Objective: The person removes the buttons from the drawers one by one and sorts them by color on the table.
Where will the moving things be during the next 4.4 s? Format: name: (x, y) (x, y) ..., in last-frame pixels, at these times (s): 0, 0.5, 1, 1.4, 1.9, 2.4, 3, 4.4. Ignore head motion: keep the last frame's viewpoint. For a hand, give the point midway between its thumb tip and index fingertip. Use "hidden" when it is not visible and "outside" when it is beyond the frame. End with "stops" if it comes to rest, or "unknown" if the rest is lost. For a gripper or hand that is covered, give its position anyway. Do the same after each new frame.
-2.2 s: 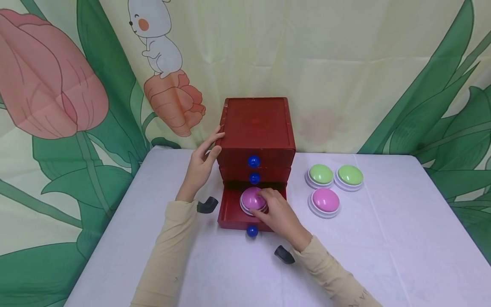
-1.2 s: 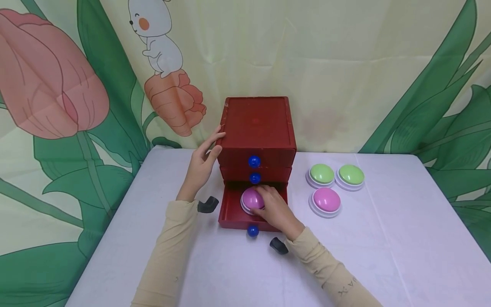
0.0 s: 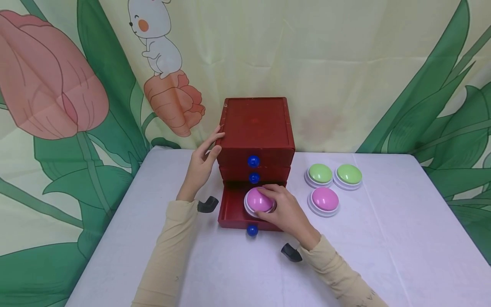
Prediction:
pink button with white base: (259, 202) (268, 200) (284, 195) (295, 193) (308, 190) (321, 189) (332, 189) (355, 195)
right hand: (259, 202) (268, 201) (285, 196) (298, 194) (312, 191) (324, 189) (336, 188) (358, 192)

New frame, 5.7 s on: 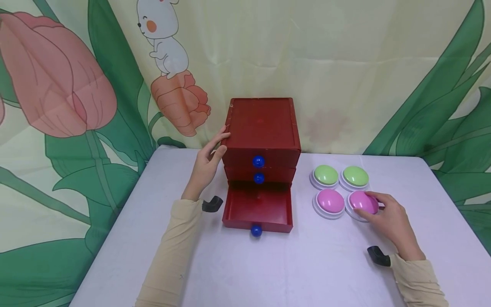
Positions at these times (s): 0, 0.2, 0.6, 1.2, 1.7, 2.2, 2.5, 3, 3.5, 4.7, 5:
right hand: (364, 202) (364, 202) (364, 199) (357, 194) (345, 195) (332, 201) (324, 204) (310, 210) (298, 214) (268, 234) (264, 237)

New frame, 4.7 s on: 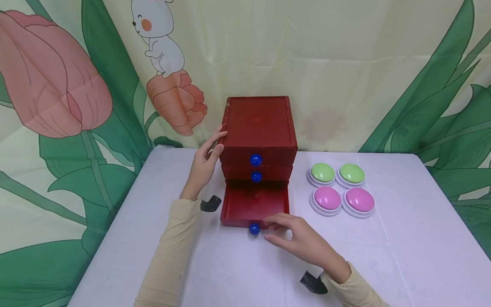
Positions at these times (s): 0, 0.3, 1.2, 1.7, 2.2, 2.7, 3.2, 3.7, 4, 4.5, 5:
red drawer with blue knob: (255, 208) (255, 208) (255, 208) (255, 208) (255, 208) (255, 207) (255, 205) (255, 202) (255, 202) (255, 200) (256, 197)
right hand: (265, 232) (262, 235) (259, 238) (257, 236) (255, 236) (255, 234) (255, 231) (256, 226) (255, 224) (256, 220) (257, 214)

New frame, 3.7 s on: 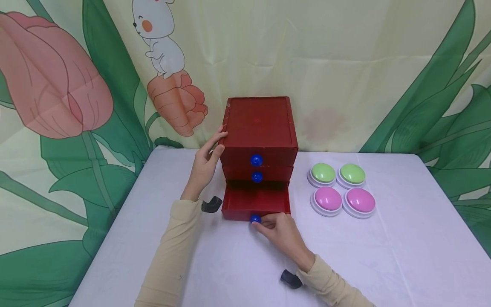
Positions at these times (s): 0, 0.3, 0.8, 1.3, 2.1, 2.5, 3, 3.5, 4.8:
red drawer with blue knob: (256, 203) (255, 202) (256, 200) (257, 197) (256, 192) (257, 190) (257, 187) (257, 185) hidden
right hand: (257, 226) (256, 224) (256, 220) (258, 214) (258, 204) (258, 200) (259, 196) (259, 193) unknown

